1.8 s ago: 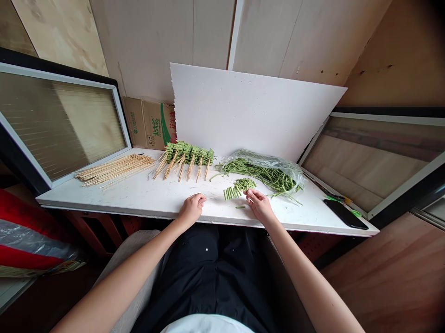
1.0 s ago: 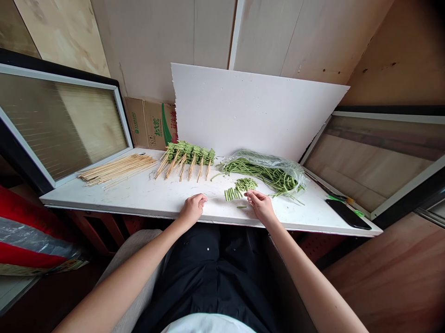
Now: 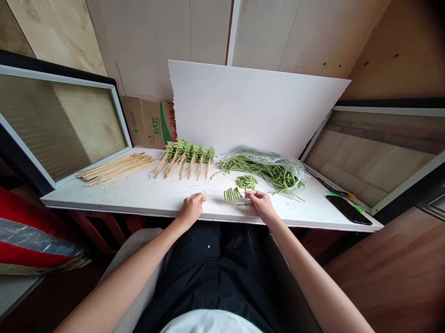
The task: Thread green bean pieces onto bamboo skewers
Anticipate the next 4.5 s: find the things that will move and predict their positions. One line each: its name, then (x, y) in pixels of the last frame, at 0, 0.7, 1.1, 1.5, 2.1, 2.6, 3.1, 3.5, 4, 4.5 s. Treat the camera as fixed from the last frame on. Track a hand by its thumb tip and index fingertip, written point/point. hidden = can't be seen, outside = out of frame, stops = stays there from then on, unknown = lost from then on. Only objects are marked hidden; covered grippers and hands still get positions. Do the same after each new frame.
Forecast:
short green bean piece: (241, 204) (241, 204) (241, 204) (241, 204) (241, 204) (246, 200) (248, 194) stops

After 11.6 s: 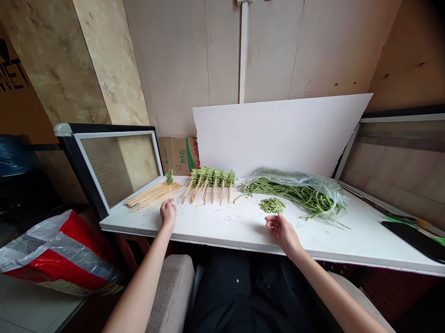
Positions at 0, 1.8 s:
right hand: (279, 212)/(267, 219) (269, 215)/(263, 218)

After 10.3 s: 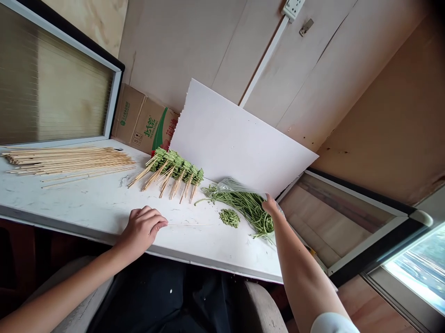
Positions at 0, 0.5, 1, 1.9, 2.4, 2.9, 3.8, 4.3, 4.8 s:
bare bamboo skewer: (186, 225) (197, 221) (200, 222) (197, 220) (197, 220) (195, 221) hidden hidden hidden
long green bean: hidden hidden hidden hidden hidden (251, 196) (232, 205) (227, 212) (232, 220)
left hand: (164, 220)/(167, 225) (176, 217)/(177, 222) (179, 216)/(181, 222) (178, 214)/(177, 220) (178, 215)/(177, 220) (176, 215)/(175, 220) (226, 203)/(231, 200) (211, 207)/(217, 206) (222, 217)/(227, 217)

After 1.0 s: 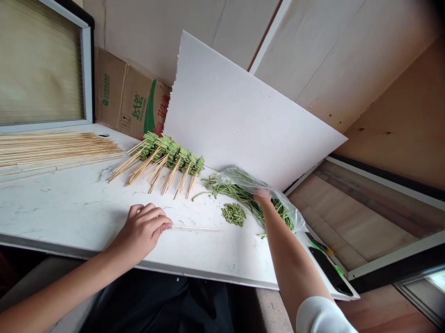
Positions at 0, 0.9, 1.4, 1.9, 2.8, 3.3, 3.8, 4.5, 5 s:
long green bean: hidden hidden hidden (260, 191) (236, 218) (228, 226) (235, 250) (248, 282) (236, 290)
left hand: (166, 221)/(170, 228) (166, 219)/(166, 225) (166, 220)/(166, 225) (163, 219)/(163, 224) (225, 217)/(234, 211) (204, 218)/(213, 215) (219, 240)/(228, 238) (227, 264)/(239, 273) (228, 275)/(238, 296)

